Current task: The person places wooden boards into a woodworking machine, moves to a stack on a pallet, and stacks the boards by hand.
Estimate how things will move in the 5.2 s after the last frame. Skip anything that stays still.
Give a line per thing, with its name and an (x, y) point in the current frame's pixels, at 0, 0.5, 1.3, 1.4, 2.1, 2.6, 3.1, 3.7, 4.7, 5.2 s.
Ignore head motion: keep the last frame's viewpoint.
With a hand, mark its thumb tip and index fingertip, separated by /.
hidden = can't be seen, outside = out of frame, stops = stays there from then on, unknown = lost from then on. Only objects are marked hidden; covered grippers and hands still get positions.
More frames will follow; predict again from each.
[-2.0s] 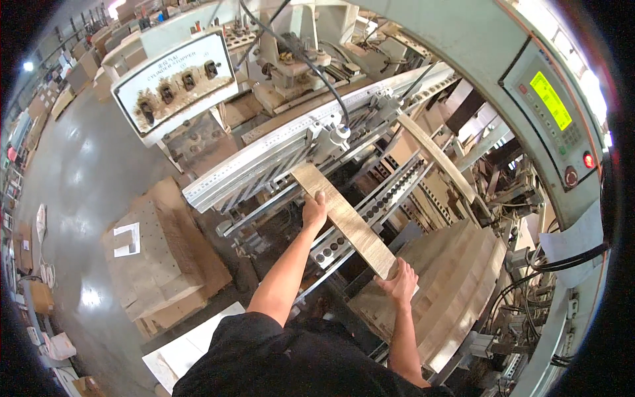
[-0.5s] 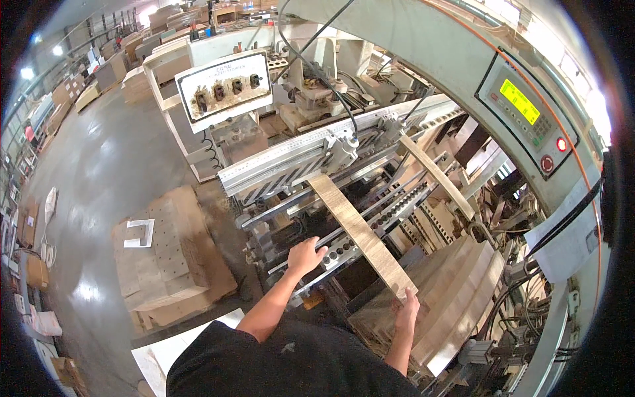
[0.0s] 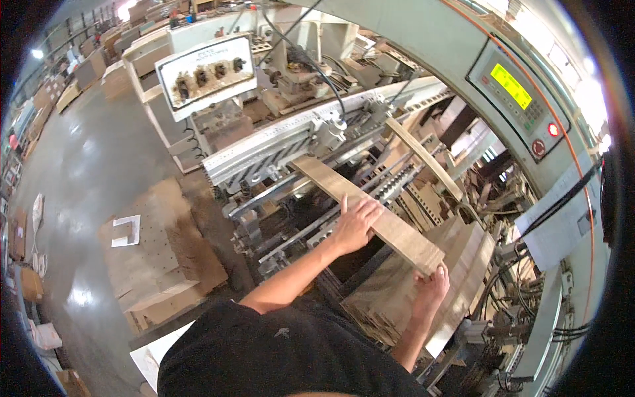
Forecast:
single wood-grain board: (371, 211) (429, 174) (342, 220) (344, 217) (345, 214) (346, 214) (347, 206) (347, 194) (350, 203) (333, 243)
left hand: (370, 231)/(381, 208) (430, 187)/(426, 165) (316, 192)/(311, 198) (316, 187)/(313, 194) (317, 185)/(314, 193) (318, 184)/(313, 192) (312, 231)/(302, 236) (295, 245)/(283, 249) (298, 247)/(285, 252) (286, 246)/(270, 248)
right hand: (442, 268)/(436, 257) (373, 271)/(410, 244) (369, 283)/(391, 264) (372, 276)/(393, 255) (376, 275)/(394, 254) (377, 273)/(394, 253) (378, 263)/(396, 244) (381, 251)/(396, 228) (383, 258)/(396, 234) (342, 307)/(365, 282)

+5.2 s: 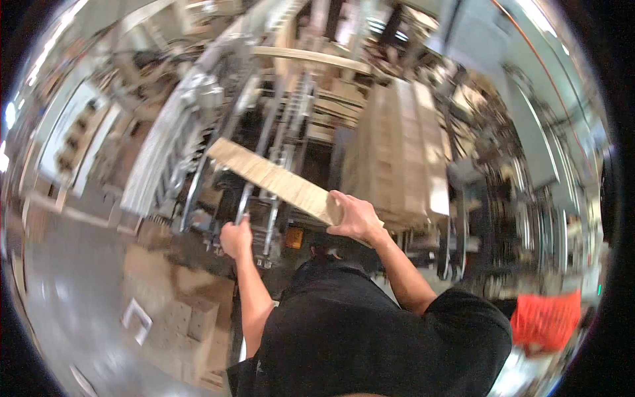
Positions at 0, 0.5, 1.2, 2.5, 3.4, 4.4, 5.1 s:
single wood-grain board: (281, 182) (394, 139) (414, 127) hidden hidden hidden hidden
left hand: (247, 216)/(237, 229) (247, 216)/(238, 229) (244, 217)/(234, 230) (310, 328)/(321, 333) (301, 365)/(310, 359) (324, 352)/(326, 342) outside
right hand: (332, 230)/(335, 194) (393, 211)/(416, 189) (401, 178)/(425, 166) (264, 216)/(271, 213) (278, 247)/(282, 243) (215, 392)/(214, 389) outside

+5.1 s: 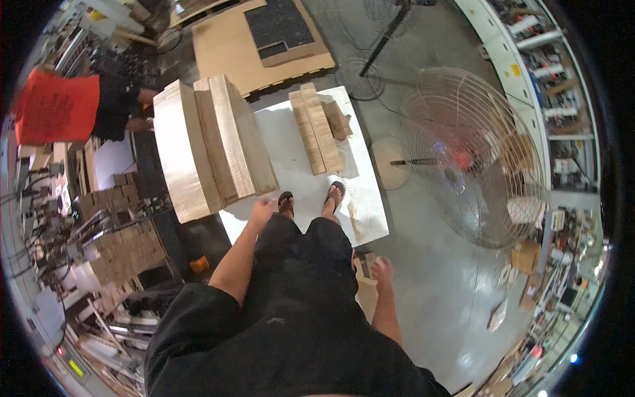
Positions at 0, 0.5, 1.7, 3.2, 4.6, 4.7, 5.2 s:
bundle of wood-grain boards: (307, 134) (307, 134) (303, 143) (294, 191) (189, 280) (186, 277) (164, 285)
left hand: (274, 201)/(271, 207) (283, 229)/(275, 234) (300, 167)/(295, 172) (309, 229)/(316, 239) (218, 344)/(209, 326) (215, 339)/(209, 324) (195, 344)/(193, 336)
right hand: (376, 260)/(378, 259) (362, 204)/(367, 202) (309, 169)/(320, 172) (312, 204)/(308, 209) (108, 201)/(114, 166) (105, 189)/(112, 162) (106, 170)/(125, 164)

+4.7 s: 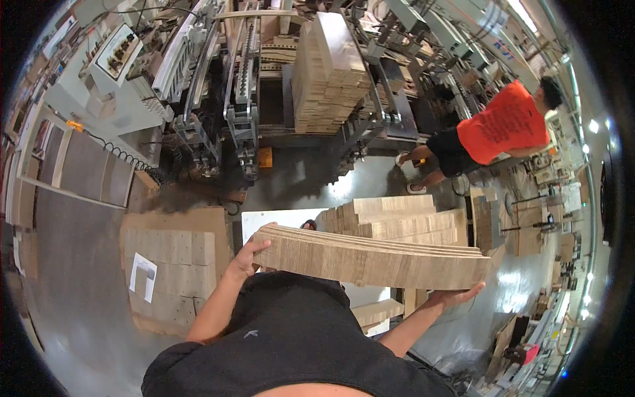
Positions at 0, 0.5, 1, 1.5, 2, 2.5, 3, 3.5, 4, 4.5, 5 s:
bundle of wood-grain boards: (372, 262) (344, 208) (292, 147) (279, 120) (273, 84) (259, 52) (260, 57) (253, 49) (248, 48) (246, 44) (242, 44)
left hand: (271, 241)/(277, 226) (246, 182)/(249, 177) (229, 97)/(232, 100) (202, 74)/(212, 80) (223, 60)/(224, 63) (248, 51)/(242, 53) (239, 91)/(224, 94) (240, 88)/(224, 93) stops
right hand: (484, 286)/(478, 264) (460, 211)/(445, 213) (388, 164)/(382, 171) (348, 132)/(342, 136) (324, 66)/(319, 72) (303, 45)/(299, 50) (312, 54)/(306, 58) (294, 54)/(290, 57) (288, 52)/(286, 56) (275, 59)/(284, 44) (272, 60)/(277, 41)

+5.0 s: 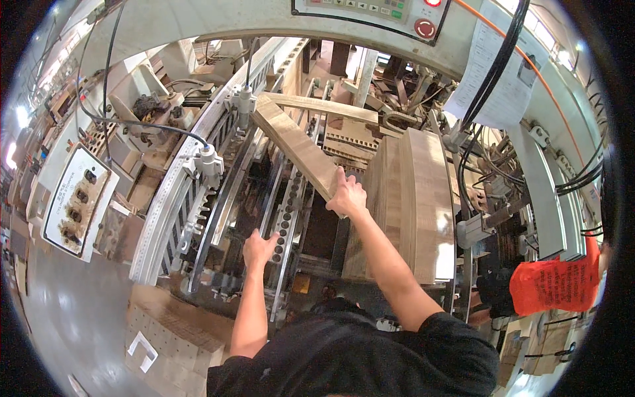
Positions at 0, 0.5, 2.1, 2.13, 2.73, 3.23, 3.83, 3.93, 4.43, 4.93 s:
bundle of wood-grain boards: (298, 147) (305, 156) (311, 156) stops
bundle of wood-grain boards: (423, 201) (423, 201) (422, 215) (422, 214) (417, 209) (418, 232) (414, 232) (412, 244) (396, 326) (371, 350)
left hand: (277, 234)/(257, 233) (274, 229)/(259, 233) (314, 248)/(304, 230) (337, 258)/(331, 237) (399, 251)/(385, 242) (393, 290)/(386, 271) (375, 248)/(387, 266) (376, 244)/(389, 262) (386, 263)/(384, 272) (398, 262)/(395, 265)
right hand: (331, 206)/(344, 170) (332, 224)/(358, 195) (412, 268)/(403, 272) (412, 269)/(403, 274) (404, 270)/(398, 272) (407, 298)/(399, 286) (407, 298)/(399, 289) (404, 315)/(397, 306) outside/(368, 387) outside

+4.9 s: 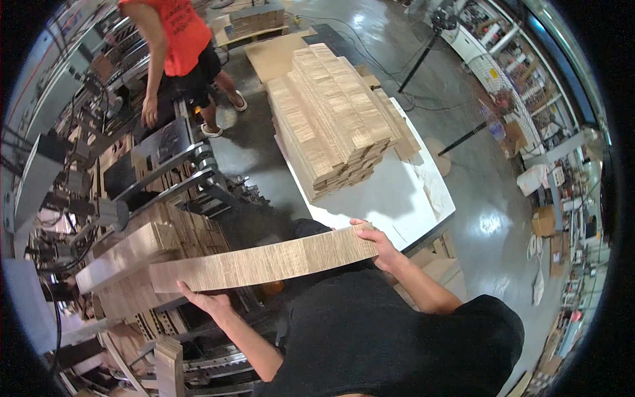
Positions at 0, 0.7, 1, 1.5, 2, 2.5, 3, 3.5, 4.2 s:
bundle of wood-grain boards: (266, 264) (300, 238) (331, 220) (332, 200) (304, 200) (304, 168) (308, 136) (306, 132) (318, 132)
left hand: (177, 284)/(184, 270) (186, 304)/(191, 271) (188, 304)/(198, 279) (234, 288)/(254, 279) (280, 296)/(291, 282) (294, 252)/(304, 241) (321, 192)/(331, 191) (307, 136)/(298, 141) (316, 131)/(305, 138)
right hand: (359, 230)/(351, 223) (410, 201)/(392, 187) (419, 172)/(401, 164) (378, 134)/(364, 126) (297, 136)/(291, 138) (297, 112)/(300, 99) (340, 211)/(341, 203) (352, 182)/(332, 194) (355, 179)/(341, 183)

